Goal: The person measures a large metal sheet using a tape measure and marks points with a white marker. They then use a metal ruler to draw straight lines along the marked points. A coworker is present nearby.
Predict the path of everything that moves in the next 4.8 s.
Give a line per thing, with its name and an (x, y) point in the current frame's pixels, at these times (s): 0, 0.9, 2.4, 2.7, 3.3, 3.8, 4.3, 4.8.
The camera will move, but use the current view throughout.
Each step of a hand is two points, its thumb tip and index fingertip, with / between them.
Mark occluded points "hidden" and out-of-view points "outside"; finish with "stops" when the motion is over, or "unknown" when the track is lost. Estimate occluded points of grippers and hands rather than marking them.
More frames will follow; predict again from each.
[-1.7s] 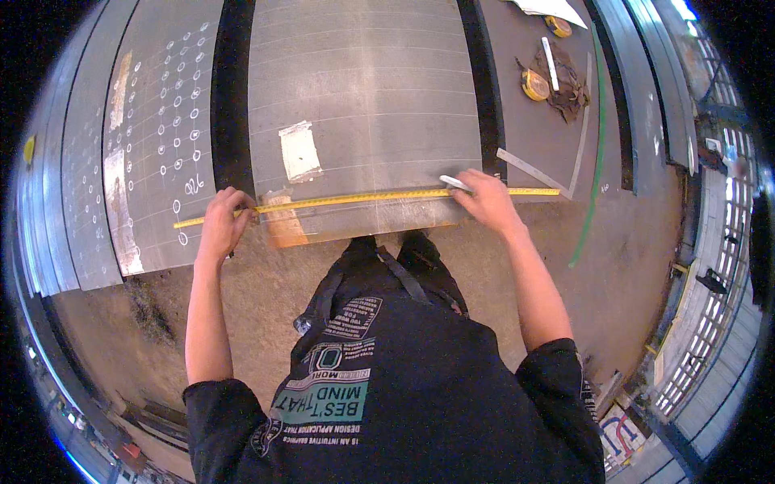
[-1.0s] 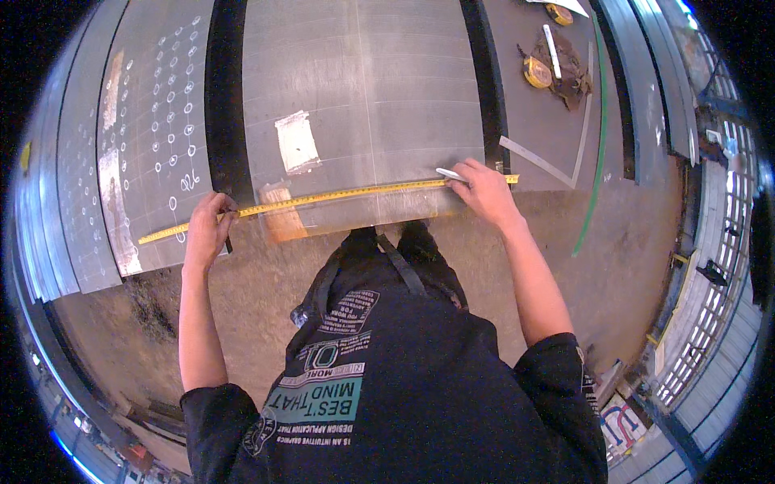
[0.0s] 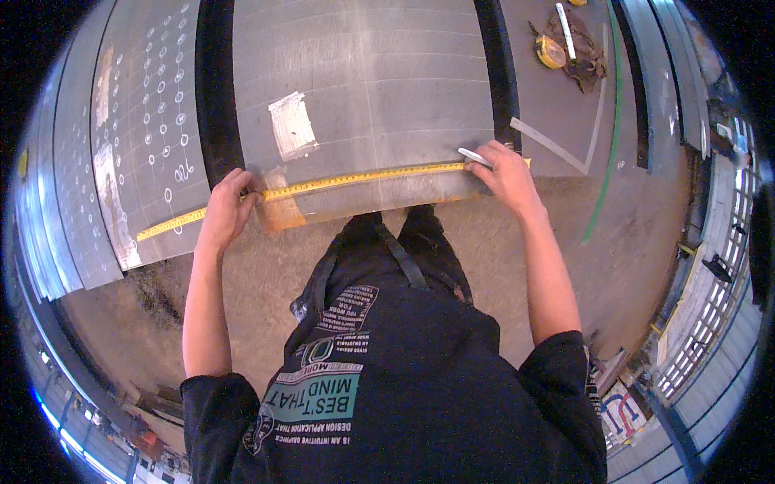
yellow measuring tape strip: (325, 184) (323, 185) (319, 184) (323, 182) (322, 182) (309, 185) stops
white chalk marker: (473, 156) (486, 156) (503, 153) (515, 154) (503, 155) (468, 156) stops
left hand: (254, 197)/(250, 185) (255, 195)/(252, 184) (252, 197)/(248, 187) (260, 194)/(253, 183) (268, 190)/(261, 176) (243, 200)/(237, 191) (259, 197)/(253, 184) (258, 195)/(252, 184)
right hand: (473, 167)/(477, 158) (486, 166)/(489, 156) (501, 162)/(507, 150) (511, 164)/(518, 150) (503, 164)/(507, 151) (470, 166)/(473, 154) stops

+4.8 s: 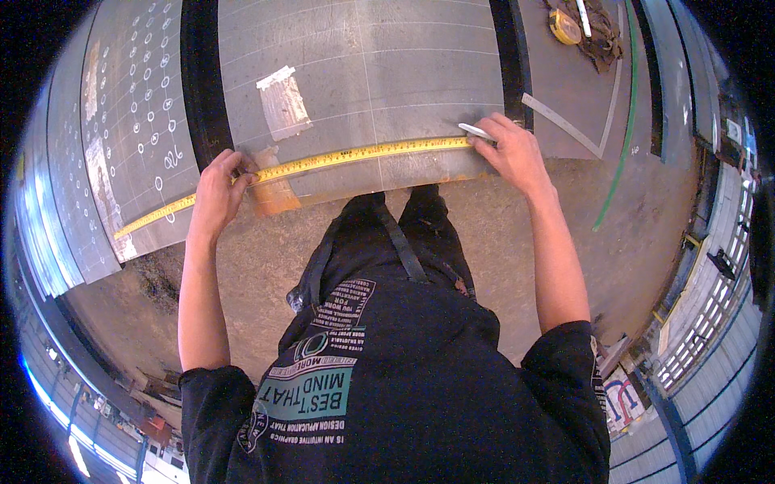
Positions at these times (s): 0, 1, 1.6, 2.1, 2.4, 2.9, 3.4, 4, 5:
white chalk marker: (475, 131) (475, 131) (474, 131) (482, 124) (446, 160) (441, 159) (439, 161) (440, 160) (342, 179)
left hand: (250, 178)/(243, 167) (249, 177)/(242, 167) (249, 178)/(242, 167) (245, 177)/(241, 166) (245, 178)/(240, 168) (237, 183)/(233, 158) (236, 180)/(231, 155) (236, 177)/(231, 163) (246, 176)/(246, 160)
right hand: (477, 141)/(481, 128) (476, 141)/(479, 128) (476, 141)/(478, 129) (480, 135)/(486, 127) (450, 170)/(453, 167) (444, 171)/(449, 172) (441, 171)/(448, 174) (440, 172)/(448, 175) (346, 187)/(356, 188)

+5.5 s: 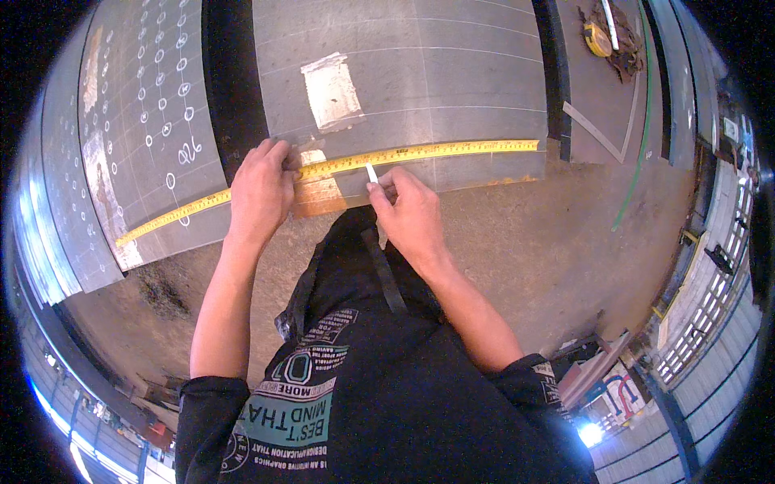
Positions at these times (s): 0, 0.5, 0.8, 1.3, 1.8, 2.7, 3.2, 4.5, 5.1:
yellow measuring tape strip: (333, 166) (334, 166) (331, 166) (340, 158) (345, 110) (338, 112) (340, 111) (327, 127) (334, 120)
white chalk marker: (373, 175) (372, 175) (386, 205) (516, 135) (520, 93) (515, 92) (515, 92) (487, 119) (448, 118)
left hand: (287, 172)/(284, 159) (287, 171)/(284, 159) (284, 173)/(280, 160) (280, 170)/(280, 151) (277, 123)/(276, 105) (272, 126)/(267, 119) (274, 125)/(267, 116) (260, 130)/(259, 120) (274, 128)/(269, 121)
right hand: (375, 185)/(385, 187) (373, 188)/(385, 189) (387, 211)/(404, 213) (503, 145)/(515, 130) (514, 101)/(516, 90) (508, 101)/(512, 91) (508, 101)/(512, 88) (490, 129)/(495, 130) (456, 128)/(465, 129)

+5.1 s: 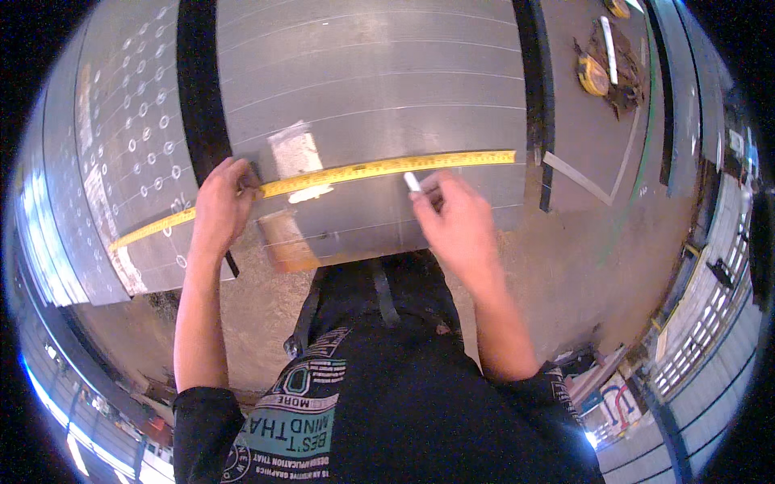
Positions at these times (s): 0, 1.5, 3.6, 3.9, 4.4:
yellow measuring tape strip: (306, 180) (296, 182) (276, 133) (279, 116) (292, 120)
white chalk marker: (413, 183) (335, 191) (476, 240) (508, 222) (495, 91)
left hand: (251, 192)/(246, 184) (253, 186)/(251, 175) (208, 175)/(205, 169) (229, 130)/(232, 119) (235, 139)/(233, 122)
right hand: (419, 195)/(430, 193) (334, 204)/(347, 201) (470, 250)/(472, 249) (497, 234)/(501, 229) (492, 103)/(496, 87)

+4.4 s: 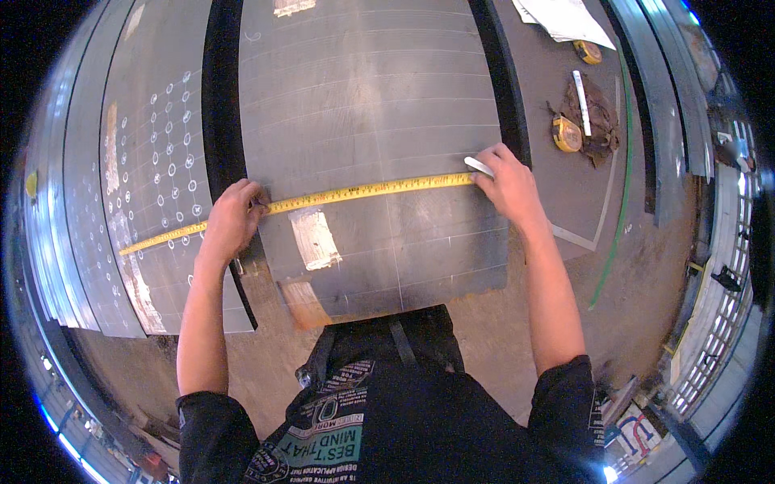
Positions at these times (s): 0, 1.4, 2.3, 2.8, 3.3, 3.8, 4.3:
white chalk marker: (480, 166) (482, 163) (450, 185) (429, 197) (429, 197) (465, 200) (460, 191)
right hand: (477, 177)/(481, 161) (477, 173)/(479, 159) (453, 198)/(457, 192) (431, 205)/(439, 210) (428, 204)/(438, 209) (467, 212)/(476, 216) (462, 202)/(469, 206)

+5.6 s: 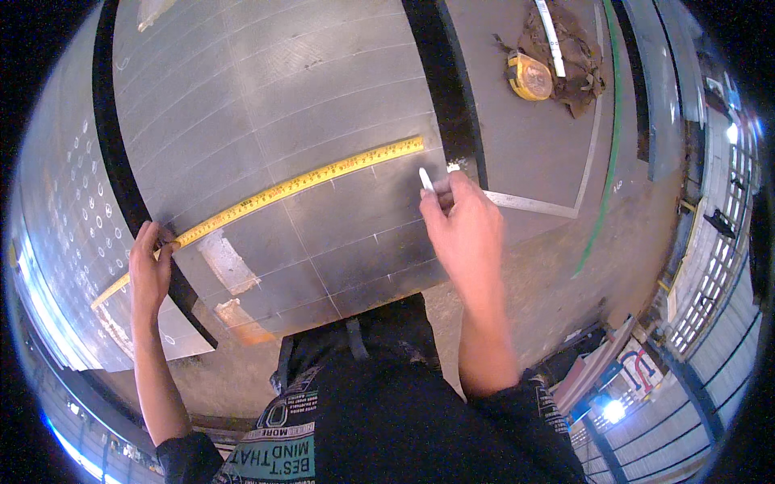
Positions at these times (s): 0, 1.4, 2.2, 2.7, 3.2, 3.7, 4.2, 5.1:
white chalk marker: (426, 181) (374, 232) (256, 219) (256, 220) (265, 258) (230, 232) (230, 234) (217, 256)
left hand: (166, 243)/(158, 235) (163, 246)/(160, 236) (177, 239)/(169, 233) (176, 240)/(169, 233) (177, 240)/(171, 233) (176, 239)/(171, 229) (175, 241)/(172, 228) (182, 238)/(175, 231)
right hand: (431, 193)/(443, 198) (384, 244)/(394, 235) (260, 231)/(271, 229) (259, 234)/(270, 229) (265, 271)/(282, 262) (233, 246)/(244, 239) (233, 247)/(244, 240) (222, 265)/(232, 254)

